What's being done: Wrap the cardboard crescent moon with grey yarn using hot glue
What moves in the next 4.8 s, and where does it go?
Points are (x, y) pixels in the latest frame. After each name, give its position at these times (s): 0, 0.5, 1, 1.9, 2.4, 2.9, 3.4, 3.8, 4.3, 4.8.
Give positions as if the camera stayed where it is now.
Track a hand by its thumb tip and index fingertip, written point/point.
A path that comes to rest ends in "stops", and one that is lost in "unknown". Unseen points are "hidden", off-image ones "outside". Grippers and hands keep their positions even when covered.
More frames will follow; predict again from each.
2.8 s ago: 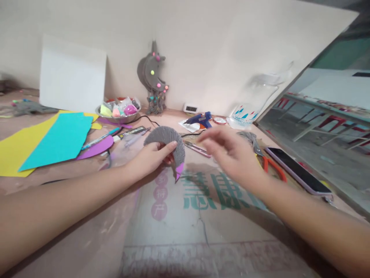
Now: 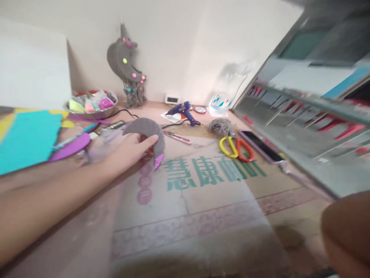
yarn-wrapped cardboard crescent moon: (150, 128) (148, 127) (148, 125) (146, 124) (144, 124) stops
blue hot glue gun: (182, 110) (182, 110) (182, 110) (186, 100) (199, 119) (190, 148) (188, 150) stops
left hand: (158, 138)/(154, 151) (158, 135)/(156, 149) (156, 134)/(153, 148) (156, 132)/(150, 147) (154, 132)/(150, 144) (151, 130)/(148, 143) stops

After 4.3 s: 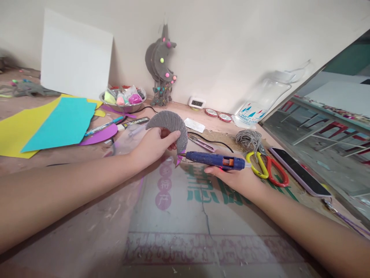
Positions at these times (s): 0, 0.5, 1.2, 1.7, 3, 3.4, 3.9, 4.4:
blue hot glue gun: (215, 160) (215, 160) (216, 159) (219, 158) (220, 154) (220, 152) (229, 111) (206, 106)
right hand: (203, 168)/(213, 167) (203, 168)/(215, 168) (205, 167)/(213, 167) (207, 164)/(210, 162) (208, 160)/(211, 156) (210, 156)/(210, 148) (218, 118)/(217, 121) (202, 111)/(203, 112)

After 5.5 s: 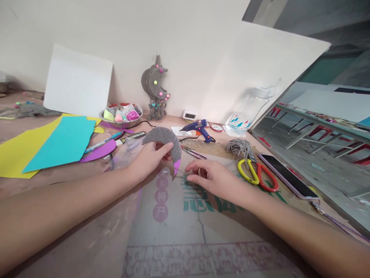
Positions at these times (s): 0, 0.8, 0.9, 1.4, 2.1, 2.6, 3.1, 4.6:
yarn-wrapped cardboard crescent moon: (167, 136) (168, 136) (168, 136) (170, 138) (173, 139) (174, 141) (178, 142) (173, 140)
left hand: (174, 143)/(171, 156) (175, 144)/(171, 158) (174, 144)/(171, 158) (177, 147)/(174, 161) (179, 149)/(174, 163) (181, 152)/(175, 163) (184, 155)/(177, 166) (183, 154)/(173, 168)
right hand: (188, 177)/(187, 175) (186, 172)/(185, 164) (184, 176)/(182, 170) (189, 165)/(190, 170) (189, 165)/(189, 170) (189, 165)/(188, 170) (190, 163)/(188, 166) (197, 155)/(192, 152)

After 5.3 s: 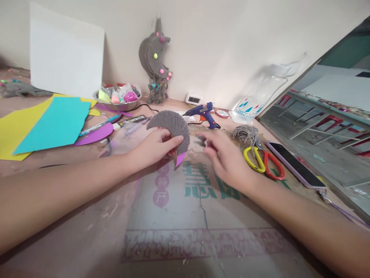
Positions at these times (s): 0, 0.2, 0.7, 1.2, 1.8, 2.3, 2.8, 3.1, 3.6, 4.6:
small pink thread snips: (199, 141) (197, 153) (194, 154) (193, 155) stops
right hand: (207, 145)/(199, 135) (197, 157)/(191, 149) (197, 157)/(195, 152) (196, 158)/(194, 154) (196, 158)/(194, 155) (196, 159)/(193, 153) (194, 159)/(192, 155) (195, 159)/(194, 156) (196, 163)/(192, 157) (194, 159)/(192, 156)

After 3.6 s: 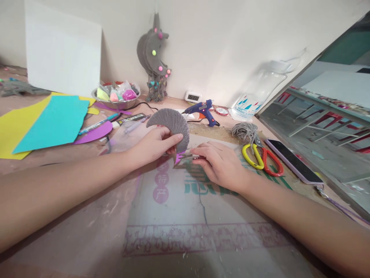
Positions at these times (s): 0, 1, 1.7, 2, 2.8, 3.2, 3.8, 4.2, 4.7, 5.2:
yarn-wrapped cardboard crescent moon: (175, 120) (176, 121) (175, 121) (177, 121) (177, 121) (171, 126) (181, 137) (177, 135) (184, 123) (178, 119)
small pink thread snips: (191, 155) (192, 154) (200, 149) (198, 150) (199, 154) (202, 147) (209, 140) (193, 170) (192, 170) (201, 164)
left hand: (184, 135)/(175, 151) (184, 135)/(174, 151) (185, 135)/(174, 150) (187, 138)/(173, 152) (187, 136)/(175, 152) (185, 135)/(177, 150) (178, 129)/(177, 138) (174, 140)/(177, 128) (184, 131)/(182, 131) (183, 137)/(176, 146)
right hand: (195, 160)/(192, 154) (194, 157)/(192, 153) (200, 154)/(198, 144) (195, 157)/(196, 145) (198, 156)/(193, 152) (197, 149)/(197, 149) (204, 142)/(203, 147) (195, 167)/(190, 162) (194, 166)/(190, 163) (200, 161)/(190, 159)

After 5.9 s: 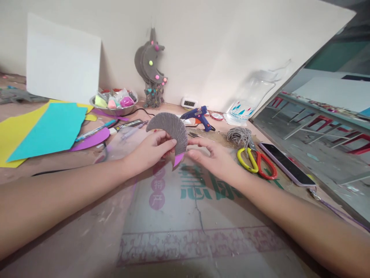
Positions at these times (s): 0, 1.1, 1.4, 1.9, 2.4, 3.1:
left hand: (178, 141)/(171, 151) (179, 143)/(173, 156) (181, 143)/(174, 155) (183, 146)/(170, 158) (183, 147)/(170, 160) (183, 143)/(170, 158)
right hand: (189, 151)/(186, 144) (191, 148)/(185, 150) (184, 158)/(185, 159) (184, 158)/(186, 164) (185, 156)/(187, 164) (198, 146)/(198, 145)

